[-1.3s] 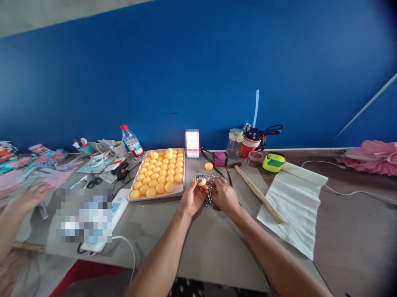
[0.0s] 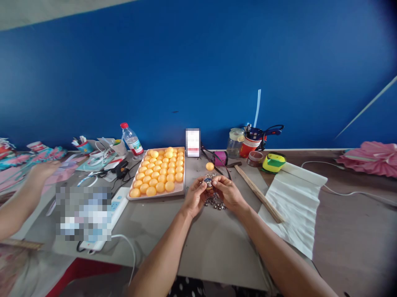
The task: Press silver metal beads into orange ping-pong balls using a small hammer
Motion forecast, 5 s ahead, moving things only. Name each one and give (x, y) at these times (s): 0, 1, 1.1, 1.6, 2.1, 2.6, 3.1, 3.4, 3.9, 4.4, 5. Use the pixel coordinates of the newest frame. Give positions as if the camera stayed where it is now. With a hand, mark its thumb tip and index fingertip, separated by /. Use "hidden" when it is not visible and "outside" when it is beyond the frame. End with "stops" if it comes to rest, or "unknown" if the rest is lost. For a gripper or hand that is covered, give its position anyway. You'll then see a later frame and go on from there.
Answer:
orange ping-pong ball studded with silver beads: (207, 182) (208, 181) (208, 181) (207, 180) (208, 181) (208, 181) (207, 181) (207, 180) (206, 180) (203, 181) (199, 184)
left hand: (207, 183)/(207, 179) (207, 182)/(207, 178) (206, 182)/(207, 178) (206, 182)/(207, 178) (206, 182)/(207, 176) (206, 181)/(207, 177) (207, 182)/(207, 176) (207, 181)/(208, 177) (204, 180)/(205, 176) (198, 177)/(199, 175) (198, 179)/(196, 174)
right hand: (214, 182)/(215, 183) (213, 182)/(214, 185) (212, 183)/(214, 186) (212, 181)/(213, 182) (212, 181)/(213, 185) (212, 182)/(213, 186) (212, 180)/(215, 185) (212, 182)/(211, 181) (213, 184)/(210, 183) (209, 192)/(208, 191) (204, 235)/(200, 217)

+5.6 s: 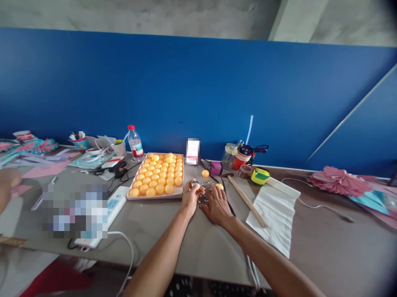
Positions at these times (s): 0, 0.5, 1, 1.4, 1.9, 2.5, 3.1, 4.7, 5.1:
orange ping-pong ball studded with silver beads: (197, 187) (198, 187) (197, 186) (197, 186) (198, 187) (202, 187) (208, 190) stops
left hand: (199, 184)/(195, 180) (200, 183)/(196, 180) (201, 183)/(197, 181) (201, 184)/(197, 181) (201, 183)/(196, 180) (202, 184)/(201, 180) (208, 187)/(208, 185) unknown
right hand: (201, 206)/(204, 190) (223, 181)/(225, 176) (215, 178)/(215, 176) (219, 184)/(216, 182) (207, 198)/(205, 199) (213, 192)/(211, 192) (213, 192)/(213, 191) stops

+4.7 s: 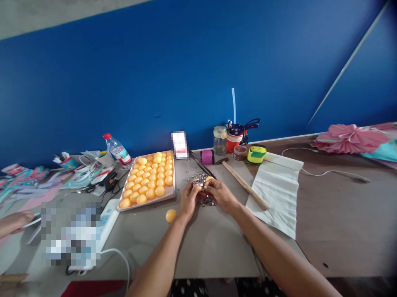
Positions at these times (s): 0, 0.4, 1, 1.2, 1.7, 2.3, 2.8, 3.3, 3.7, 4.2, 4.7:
right hand: (203, 187)/(206, 187) (203, 184)/(207, 186) (172, 214)/(162, 207) (133, 251)/(127, 238) (114, 258)/(118, 246) (166, 177)/(164, 169) (209, 188)/(206, 182) (206, 190)/(205, 192) (209, 185)/(206, 186) (204, 185)/(204, 184) (204, 186)/(206, 186)

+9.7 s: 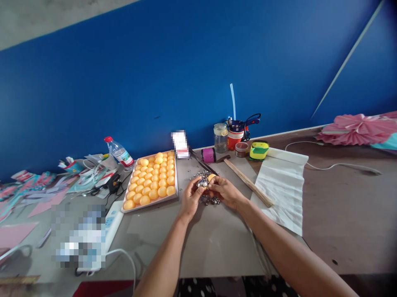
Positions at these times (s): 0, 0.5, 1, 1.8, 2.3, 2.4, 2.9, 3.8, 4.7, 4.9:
orange ping-pong ball studded with silver beads: (202, 184) (202, 182) (197, 184) (198, 183) (200, 183) (200, 183) (201, 183) (200, 185) (193, 182) (193, 182)
left hand: (203, 187)/(201, 178) (201, 184)/(200, 178) (197, 183)/(195, 178) (197, 183)/(196, 177) (198, 183)/(197, 177) (199, 184)/(198, 177) (201, 184)/(199, 177) (204, 188)/(199, 180) (193, 181)/(190, 174) (191, 179)/(190, 175)
right hand: (208, 186)/(212, 185) (208, 183)/(210, 184) (211, 189)/(208, 188) (214, 187)/(216, 188) (208, 181)/(209, 183) (207, 181)/(209, 181) (207, 182)/(209, 182) (205, 187)/(209, 187) (212, 187)/(207, 186) (210, 191)/(207, 191)

